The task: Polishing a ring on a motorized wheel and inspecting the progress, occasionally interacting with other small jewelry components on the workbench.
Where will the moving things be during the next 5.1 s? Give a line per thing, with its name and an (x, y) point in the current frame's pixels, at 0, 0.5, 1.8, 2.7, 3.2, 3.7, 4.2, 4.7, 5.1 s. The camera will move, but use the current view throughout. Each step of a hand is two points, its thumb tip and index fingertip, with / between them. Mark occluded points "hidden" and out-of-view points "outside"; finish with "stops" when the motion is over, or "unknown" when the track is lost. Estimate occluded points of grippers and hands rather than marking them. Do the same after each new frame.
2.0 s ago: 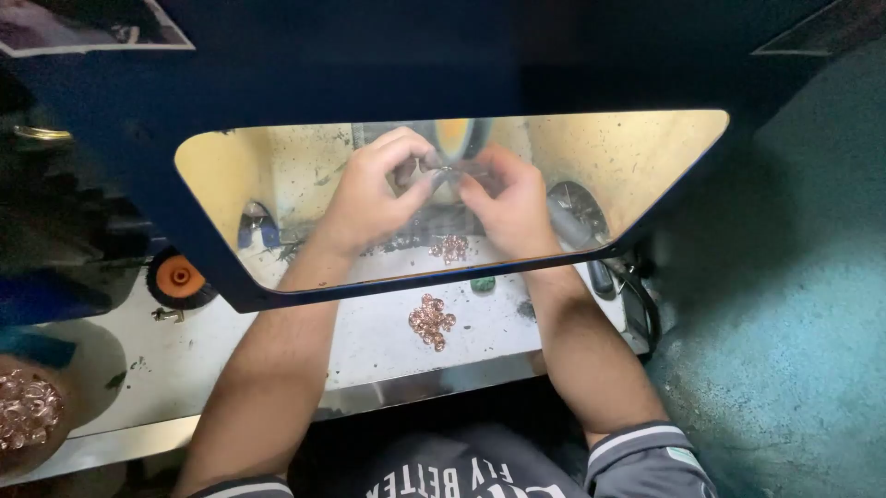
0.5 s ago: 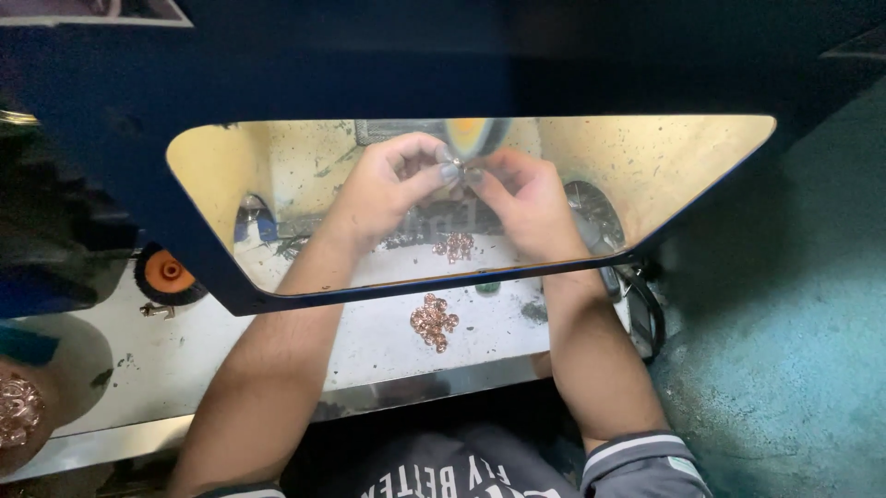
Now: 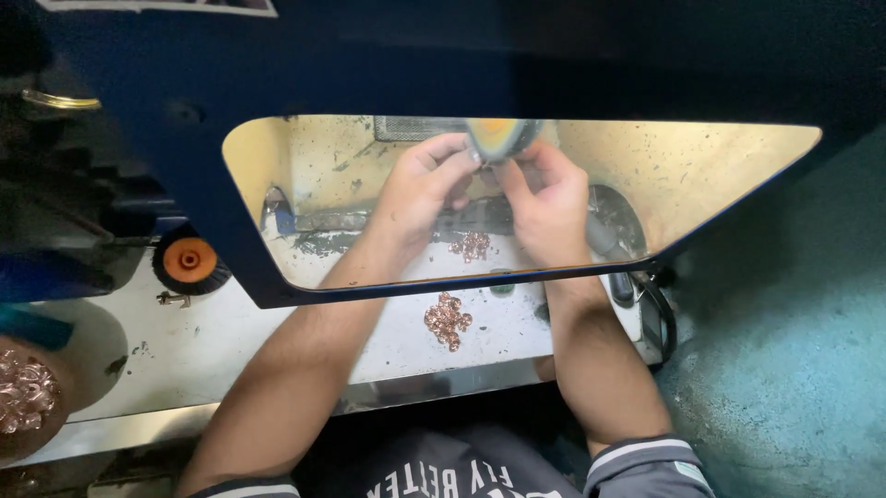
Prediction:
green polishing compound block: (501, 288) (501, 288) (501, 288) (501, 288) (508, 295) (478, 176) (518, 297) (516, 305) (515, 311)
small copper ring: hidden hidden hidden hidden hidden hidden hidden (472, 319) (481, 285)
left hand: (485, 152)/(491, 145) (486, 153)/(488, 148) (478, 166)/(483, 151) (413, 131)/(431, 127) (416, 141)/(423, 150) unknown
right hand: (497, 157)/(495, 160) (491, 160)/(488, 162) (485, 167)/(488, 170) (506, 243)/(496, 235) (520, 306)/(515, 281) (488, 165)/(496, 153) (527, 305)/(532, 289) (478, 317)/(480, 313) (495, 278)/(486, 278)

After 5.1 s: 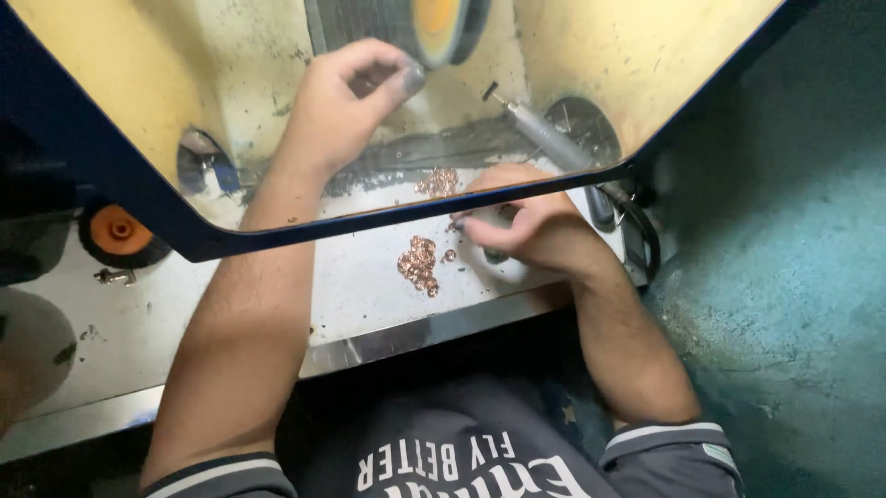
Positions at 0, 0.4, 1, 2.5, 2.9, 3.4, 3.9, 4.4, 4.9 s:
small copper ring: (454, 221) (424, 86) (421, 84) (434, 77) (435, 76) (429, 84) (422, 84) (437, 78) (430, 75)
left hand: (419, 80)/(419, 79) (414, 85)/(420, 67) (408, 79)/(421, 68) (426, 71)/(423, 67) (424, 72)/(422, 67) (415, 76)/(417, 73) (407, 77)/(424, 68) (420, 78)/(423, 63) (419, 70)/(420, 58)
right hand: (468, 212)/(458, 213) (431, 90)/(418, 73) (420, 96)/(418, 82) (434, 73)/(438, 69) (435, 72)/(444, 76) (427, 94)/(439, 88) (423, 96)/(417, 90) (441, 82)/(433, 73) (437, 83)/(445, 89)

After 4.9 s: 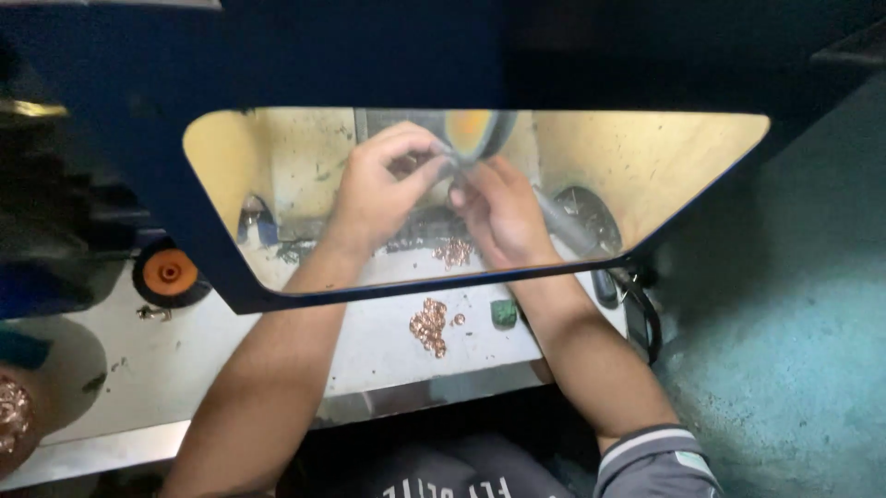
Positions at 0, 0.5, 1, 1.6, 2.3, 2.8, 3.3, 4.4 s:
left hand: (447, 159)/(449, 150) (448, 171)/(450, 157) (440, 171)/(446, 164) (449, 173)/(448, 162) (453, 165)/(451, 155) (456, 174)/(453, 173) (450, 166)/(449, 158) (459, 154)/(457, 155)
right hand: (461, 167)/(468, 172) (455, 175)/(456, 178) (458, 183)/(449, 178) (454, 173)/(452, 177) (461, 163)/(448, 161) (465, 175)/(462, 176) (457, 166)/(452, 162) (461, 168)/(466, 160)

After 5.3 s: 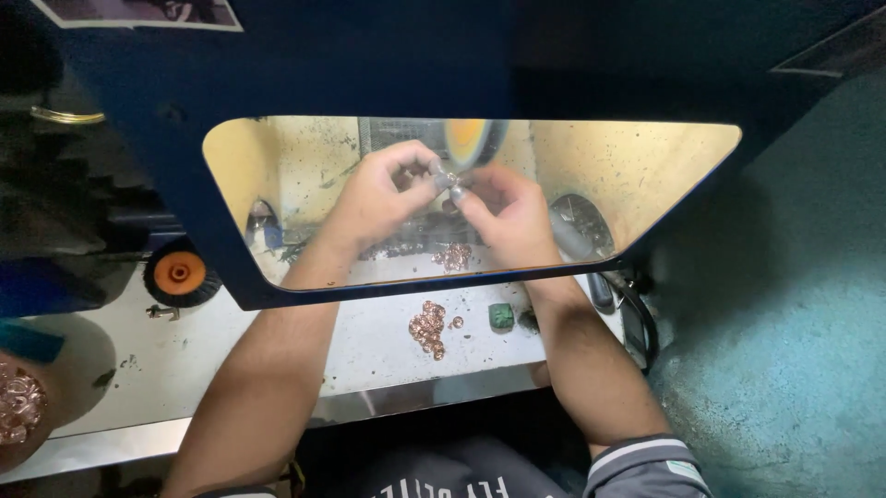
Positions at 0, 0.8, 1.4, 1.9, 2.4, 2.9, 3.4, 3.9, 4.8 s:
small copper ring: (453, 180) (460, 177) (458, 171) (456, 199) (449, 184) (450, 178) (453, 183) (450, 172) (464, 180)
left hand: (447, 182)/(449, 178) (464, 172)/(468, 177) (452, 165)/(459, 168) (454, 205)/(462, 182) (443, 190)/(450, 169) (442, 182)/(451, 165) (438, 180)/(443, 171) (444, 172)/(447, 164) (456, 181)/(453, 173)
right hand: (447, 195)/(457, 176) (456, 189)/(459, 186) (459, 173)/(460, 173) (454, 223)/(456, 208) (458, 194)/(453, 181) (453, 188)/(446, 179) (452, 194)/(451, 177) (449, 183)/(446, 178) (460, 186)/(465, 179)

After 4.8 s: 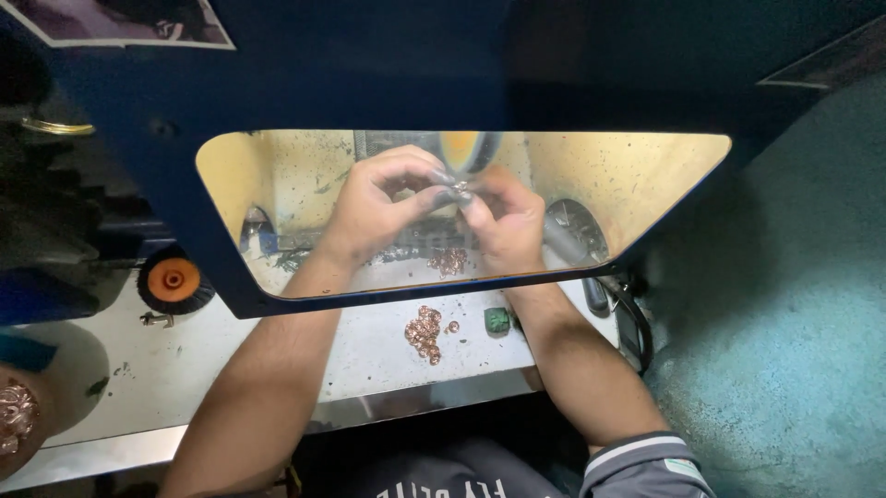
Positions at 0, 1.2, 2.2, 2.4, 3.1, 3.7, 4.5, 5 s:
green polishing compound block: (497, 321) (497, 321) (497, 321) (497, 321) (497, 321) (497, 321) (456, 177) (469, 180)
small copper ring: (461, 187) (450, 181) (460, 225) hidden hidden hidden hidden hidden
small copper ring: (453, 326) (453, 326) (453, 326) (453, 326) (455, 188) (438, 180) (405, 153) (406, 152)
left hand: (453, 188)/(450, 181) (444, 181)/(450, 173) (413, 155)/(406, 176) (424, 159)/(412, 173) (450, 206)/(453, 195) (434, 177)/(434, 174) (401, 146)/(396, 137) (400, 142)/(394, 124)
right hand: (457, 192)/(462, 185) (441, 196)/(446, 185) (469, 231)/(461, 228) (463, 283)/(463, 267) (460, 194)/(460, 193) (471, 209)/(466, 184) (457, 189)/(452, 172) (473, 182)/(470, 175)

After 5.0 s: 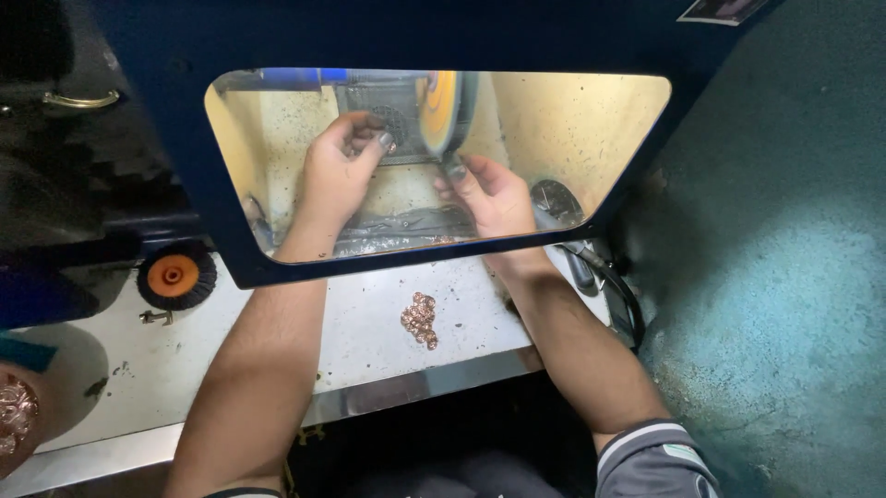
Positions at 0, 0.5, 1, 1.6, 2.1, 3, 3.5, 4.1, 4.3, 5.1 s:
green polishing compound block: (451, 165) (481, 292) stops
small copper ring: (390, 145) (423, 174) (424, 162) (437, 160) (430, 158) (428, 166) (426, 164) (429, 159) (428, 157) (434, 167)
left hand: (385, 135)/(378, 120) (421, 173)/(427, 162) (419, 167)/(421, 154) (429, 158)/(427, 150) (429, 157)/(427, 149) (420, 161)/(427, 162) (413, 156)/(426, 154) (421, 153)/(421, 148) (421, 154)/(422, 150) (420, 168)/(424, 160)
right hand: (454, 162)/(451, 160) (485, 285)/(471, 251) (421, 170)/(423, 165) (440, 157)/(440, 167) (434, 156)/(440, 164) (426, 177)/(431, 162) (424, 179)/(424, 177) (435, 159)/(433, 164) (435, 159)/(434, 167) (433, 179)/(428, 177)

